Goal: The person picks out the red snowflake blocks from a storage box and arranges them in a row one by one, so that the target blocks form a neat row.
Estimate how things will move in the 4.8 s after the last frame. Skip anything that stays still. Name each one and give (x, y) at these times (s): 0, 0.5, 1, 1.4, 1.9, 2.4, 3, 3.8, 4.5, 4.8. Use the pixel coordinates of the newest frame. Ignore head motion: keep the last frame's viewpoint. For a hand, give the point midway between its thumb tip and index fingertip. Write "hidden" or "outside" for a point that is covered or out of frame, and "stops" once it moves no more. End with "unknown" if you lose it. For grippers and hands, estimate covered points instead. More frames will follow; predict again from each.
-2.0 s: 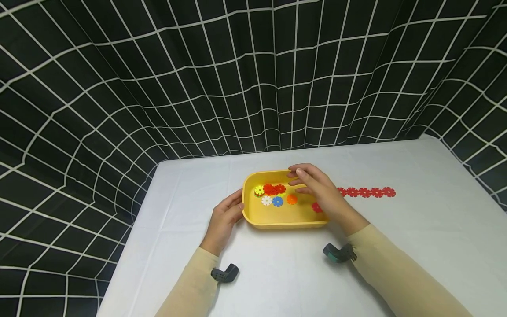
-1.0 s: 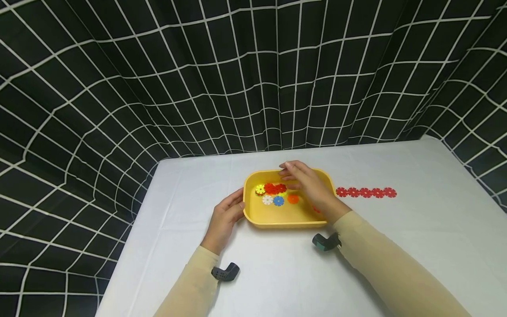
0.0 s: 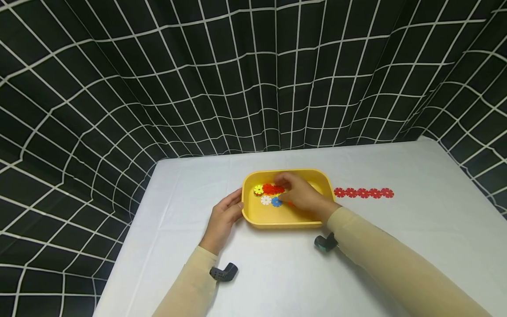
red snowflake block: (279, 188) (279, 188) (279, 187) (279, 185) (279, 184) (279, 183) (280, 181) (288, 179) (303, 179) (306, 181)
right hand: (281, 189) (285, 189) (286, 186) (285, 183) (286, 183) (287, 181) (287, 180) (294, 177) (309, 177) (313, 179)

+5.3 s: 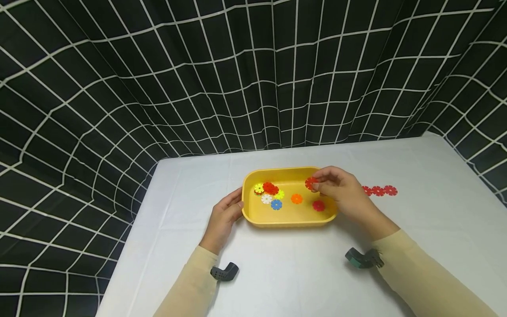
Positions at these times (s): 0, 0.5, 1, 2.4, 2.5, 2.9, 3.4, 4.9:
red snowflake block: (311, 183) (326, 184) (342, 185) (386, 178) (391, 178) (404, 185) (404, 188) (403, 189)
right hand: (319, 181) (332, 183) (349, 181) (392, 177) (396, 176) (411, 180) (415, 184) (416, 183)

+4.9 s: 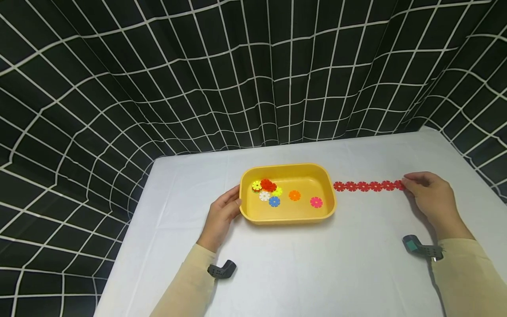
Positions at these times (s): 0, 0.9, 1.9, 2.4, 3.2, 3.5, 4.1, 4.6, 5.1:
right hand: (413, 178) (410, 180) (414, 177) (414, 176) (415, 175) (412, 170) (402, 162) (381, 162) (353, 170)

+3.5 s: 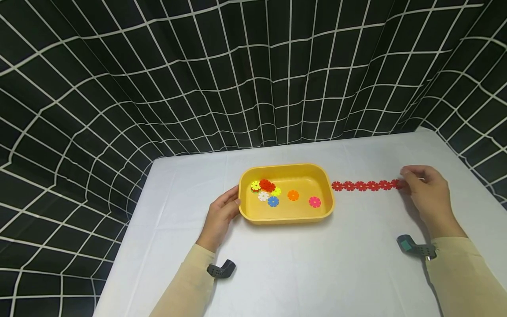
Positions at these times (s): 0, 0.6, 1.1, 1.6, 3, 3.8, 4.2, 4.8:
right hand: (408, 170) (399, 162) (378, 162) (351, 170) (289, 170) (270, 168) (265, 178) (269, 188)

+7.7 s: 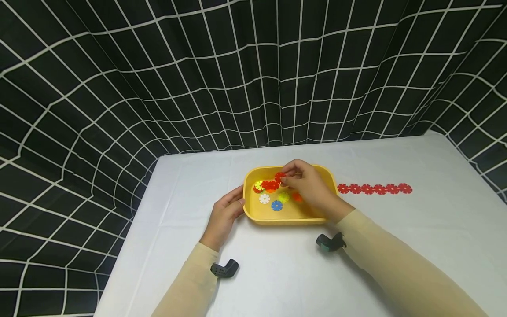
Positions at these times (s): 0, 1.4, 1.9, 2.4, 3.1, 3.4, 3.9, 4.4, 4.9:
red snowflake block: (280, 177) (324, 176) (345, 177) (357, 178) (382, 176) (402, 175) (420, 180) (419, 185) (419, 186)
right hand: (286, 176) (330, 173) (352, 174) (363, 177) (389, 175) (406, 173) (427, 176) (432, 182) (431, 182)

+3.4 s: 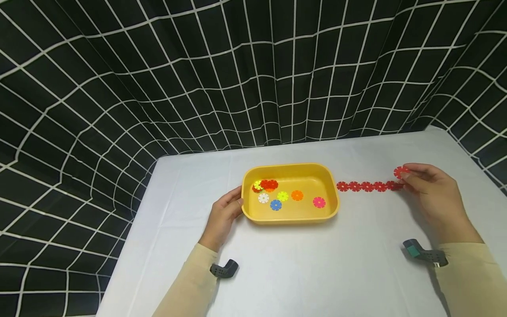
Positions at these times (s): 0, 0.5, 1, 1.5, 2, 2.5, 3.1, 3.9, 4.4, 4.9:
red snowflake block: (401, 173) (420, 176) (420, 182) stops
right hand: (406, 170) (428, 172) (432, 179) (432, 178) (434, 177) (435, 177) (435, 169) (412, 158) (386, 158) (350, 164)

